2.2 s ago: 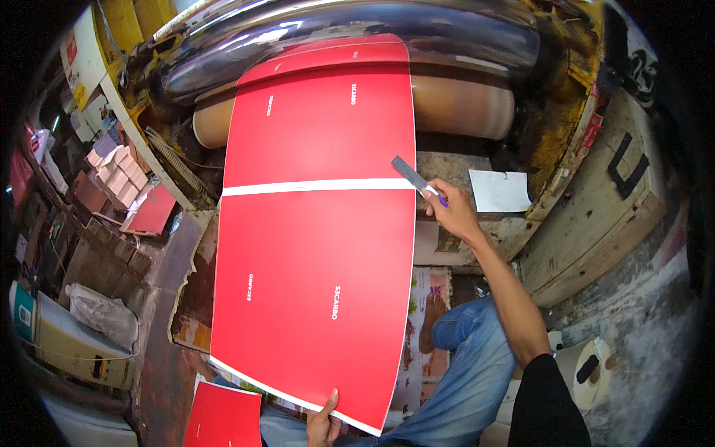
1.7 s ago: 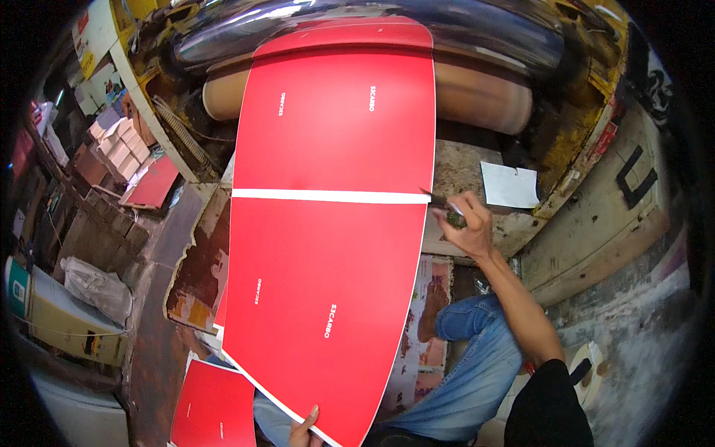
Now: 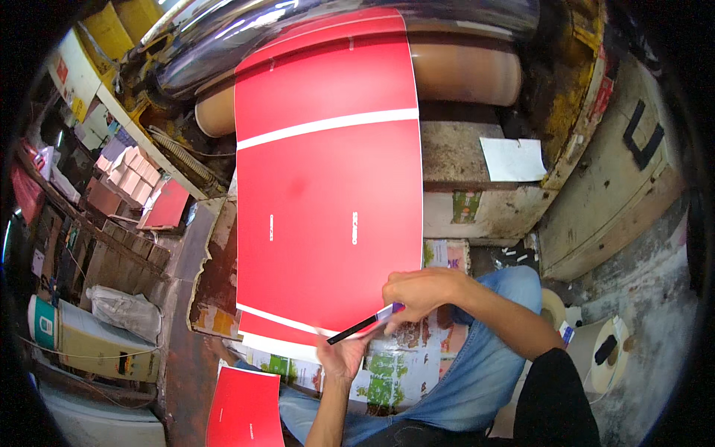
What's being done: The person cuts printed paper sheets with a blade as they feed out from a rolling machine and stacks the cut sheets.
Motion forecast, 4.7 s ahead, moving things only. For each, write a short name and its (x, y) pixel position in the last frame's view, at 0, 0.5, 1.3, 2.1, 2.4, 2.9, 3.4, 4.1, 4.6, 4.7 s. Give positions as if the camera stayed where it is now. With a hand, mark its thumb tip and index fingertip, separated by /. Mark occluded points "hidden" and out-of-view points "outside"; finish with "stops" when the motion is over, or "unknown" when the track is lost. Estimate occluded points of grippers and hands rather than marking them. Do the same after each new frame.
purple-handled blade: (371, 321) (429, 165) (434, 190) (418, 251) (409, 288) (433, 135) (437, 140) (401, 181) (394, 227) (382, 238)
red printed sheet: (324, 223) (307, 281) (278, 349) (276, 331) (276, 331) (276, 331) (276, 331) (276, 331) hidden hidden
red printed sheet: (322, 80) (322, 80) (310, 149) (326, 192) (312, 213) (317, 247) (317, 274) (301, 321) (309, 293) (304, 298)
red printed sheet: hidden hidden hidden (292, 78) (292, 78) (292, 78) (314, 88) (348, 92) (473, 96) (504, 102)
left hand: (320, 329)/(341, 309) (342, 375)/(337, 359) (317, 438)/(308, 423) (304, 329)/(307, 332) (357, 305)/(356, 291) (359, 348)/(354, 334) (353, 384)/(342, 364) (346, 333)/(340, 326) (355, 305)/(348, 308) (351, 307)/(344, 312)
right hand: (395, 330)/(387, 314) (427, 165)/(425, 162) (413, 202)/(423, 206) (405, 287)/(418, 269) (414, 328)/(411, 318) (430, 128)/(426, 129) (407, 142)/(415, 151) (387, 203)/(399, 208) (385, 256)/(406, 255) (381, 270)/(401, 267)

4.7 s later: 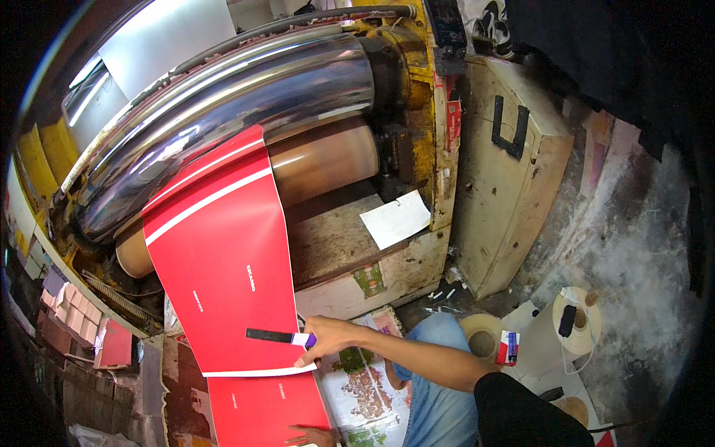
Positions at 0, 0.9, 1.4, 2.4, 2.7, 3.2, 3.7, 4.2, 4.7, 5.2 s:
purple-handled blade: (293, 339) (309, 222) (326, 230) (308, 311) (306, 337) (324, 332) (310, 235) (311, 235) (307, 261) (305, 300)
red printed sheet: (264, 405) outside hidden hidden hidden hidden hidden hidden hidden hidden
red printed sheet: (227, 285) (189, 365) (212, 393) (235, 410) (214, 423) (214, 423) (214, 423) (214, 423) (214, 423) hidden
red printed sheet: (207, 191) (207, 191) (199, 244) (205, 288) (204, 306) (218, 330) (224, 356) (245, 381) (260, 425) (262, 392)
red printed sheet: hidden hidden hidden hidden (171, 227) (171, 227) (171, 227) (187, 242) (194, 272) (209, 287)
left hand: (308, 400)/(306, 406) (312, 431)/(303, 422) outside (300, 442)/(297, 440) (280, 427)/(268, 430) (302, 387)/(294, 378) (313, 421)/(305, 413) outside outside (320, 419)/(281, 438)
right hand: (301, 365)/(319, 357) (305, 220)/(306, 220) (300, 239)/(311, 244) (298, 334)/(312, 334) (305, 368)/(312, 362) (334, 336)/(342, 335) (308, 233)/(308, 236) (290, 249)/(299, 246) (298, 283)/(311, 283) (305, 328)/(323, 319)

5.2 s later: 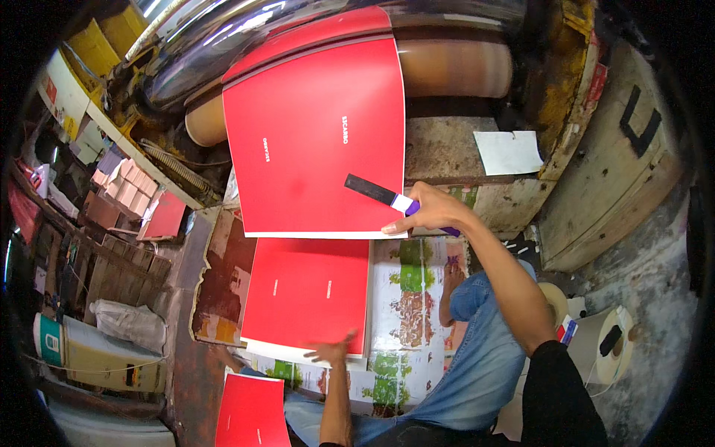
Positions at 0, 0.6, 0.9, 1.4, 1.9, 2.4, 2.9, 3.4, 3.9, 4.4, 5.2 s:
purple-handled blade: (397, 201) (407, 272) (424, 155) (412, 130) (410, 150) (396, 185) (399, 232) (424, 284) (421, 105) (421, 112) (404, 171)
red printed sheet: (306, 291) (272, 337) (272, 337) (272, 337) (272, 337) (272, 337) hidden hidden hidden hidden hidden
red printed sheet: (313, 143) (291, 187) (294, 218) (301, 255) (301, 297) (296, 328) (307, 298) (262, 346) (262, 346) (262, 346) hidden
red printed sheet: hidden (284, 70) (284, 70) (284, 70) (281, 108) (291, 138) (319, 156) (294, 187) (298, 222) (302, 259) (296, 305)
red printed sheet: hidden hidden hidden hidden hidden hidden hidden (282, 69) (282, 69) (283, 89) (290, 121)
left hand: (351, 332)/(305, 342) (343, 283)/(345, 267) (356, 309)/(350, 297) (352, 356)/(348, 340) (342, 399)/(336, 384) (322, 388)/(318, 381) (349, 347)/(338, 357) (363, 279)/(356, 266) (359, 325)/(352, 311) (354, 365)/(347, 348) (320, 357)/(320, 355)
right hand: (388, 233)/(409, 228) (414, 302)/(416, 299) (430, 152)/(421, 156) (415, 131)/(414, 135) (387, 167)/(393, 162) (383, 205)/(395, 206) (390, 257)/(403, 257) (441, 294)/(435, 289) (419, 95)/(416, 97) (390, 110)/(397, 121) (386, 197)/(394, 195)

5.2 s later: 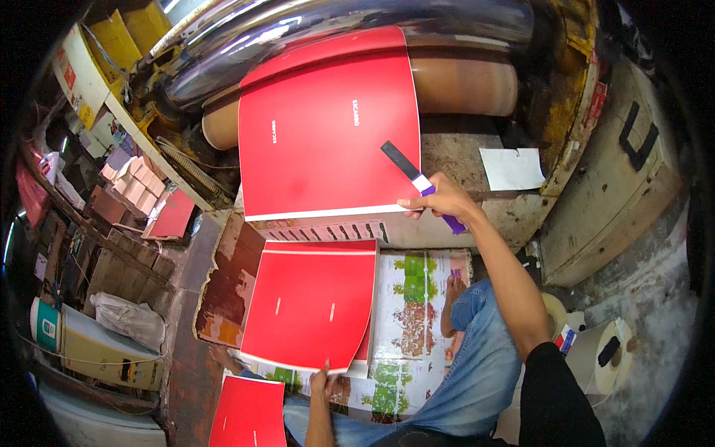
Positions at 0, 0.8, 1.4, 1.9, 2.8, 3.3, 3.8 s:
purple-handled blade: (420, 182) (431, 220) (451, 126) (440, 138) (409, 194) (411, 210) (397, 269)
red printed sheet: (324, 129) (335, 179) (323, 228) (326, 261) (317, 316) (321, 293) (294, 322)
red printed sheet: hidden (326, 84) (326, 84) (326, 84) (323, 134) (347, 149) (329, 182)
left hand: (326, 360)/(327, 359) (395, 314)/(376, 292) (357, 317)/(349, 306) (350, 357)/(342, 347) (334, 367)/(329, 364) (380, 346)/(330, 341) (373, 299)/(368, 284)
right hand: (402, 205)/(410, 205) (422, 260)/(424, 244) (451, 122)/(447, 118) (438, 150)/(437, 143) (425, 195)/(408, 186) (420, 212)/(412, 205) (413, 281)/(424, 268)

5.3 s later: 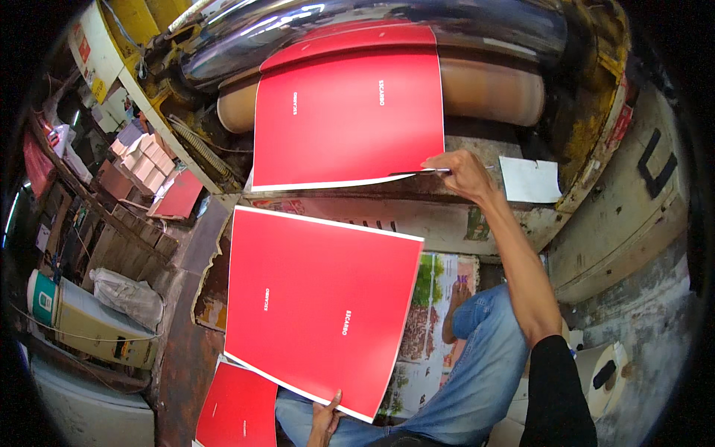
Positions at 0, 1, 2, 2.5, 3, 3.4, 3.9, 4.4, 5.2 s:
purple-handled blade: (430, 171) (411, 262) (457, 135) (444, 153) (433, 178) (429, 202) (413, 255) (436, 132) (443, 165)
red printed sheet: (346, 110) (347, 166) (333, 245) (322, 282) (315, 292) (322, 286) (304, 303) (304, 303) hidden
red printed sheet: hidden (352, 57) (352, 57) (341, 103) (346, 119) (359, 136) (347, 164) (328, 212) (326, 273)
red printed sheet: hidden hidden hidden hidden hidden hidden (340, 63) (340, 63) (324, 101)
left hand: (341, 394)/(333, 382) (351, 272)/(373, 259) (364, 349)/(351, 334) (355, 376)/(342, 366) (335, 345)/(331, 349) (375, 345)/(324, 342) (387, 295)/(378, 277) (369, 308)/(359, 296) (360, 368)/(353, 359)
right hand: (447, 170)/(427, 161) (431, 270)/(435, 258) (456, 145)/(455, 136) (458, 156)/(437, 140) (453, 178)/(431, 171) (450, 200)/(435, 194) (429, 269)/(433, 259) (443, 137)/(438, 133) (450, 158)/(433, 146)

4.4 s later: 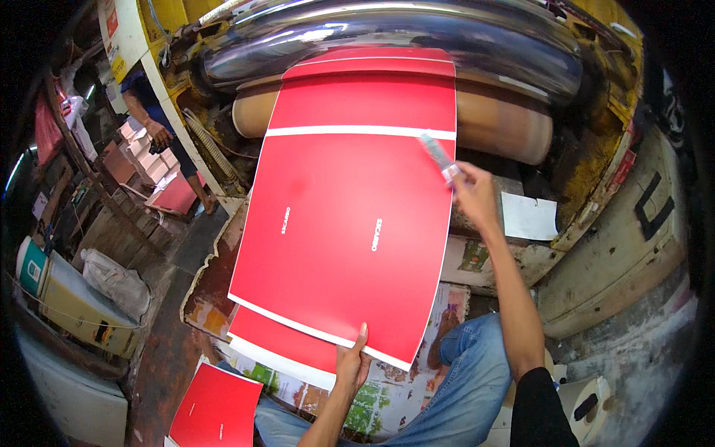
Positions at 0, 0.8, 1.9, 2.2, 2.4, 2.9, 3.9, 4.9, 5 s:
purple-handled blade: (446, 167) (448, 198) (423, 242) (421, 282) (400, 303) (472, 163) (438, 205) (408, 271) (400, 282)
red printed sheet: (335, 232) (324, 290) (313, 303) (294, 323) (273, 347) (273, 347) (273, 347) hidden hidden
red printed sheet: (363, 101) (355, 128) (368, 179) (305, 214) (319, 217) (328, 248) (324, 301) (305, 314) (305, 314)
red printed sheet: hidden hidden hidden (338, 98) (338, 98) (338, 98) (341, 137) (373, 180) (361, 191)
left hand: (362, 328)/(353, 315) (346, 386)/(339, 376) (369, 364)/(321, 353) (375, 349)/(334, 328) (362, 303)/(363, 285) (363, 348)/(352, 336) (344, 384)/(343, 384) (351, 355)/(341, 355) (356, 321)/(361, 315)
right hand: (452, 172)/(447, 167) (456, 192)/(441, 179) (433, 253)/(439, 244) (430, 303)/(437, 295) (417, 317)/(417, 307) (471, 163)/(470, 160) (449, 207)/(436, 197) (425, 282)/(430, 271) (419, 295)/(425, 284)

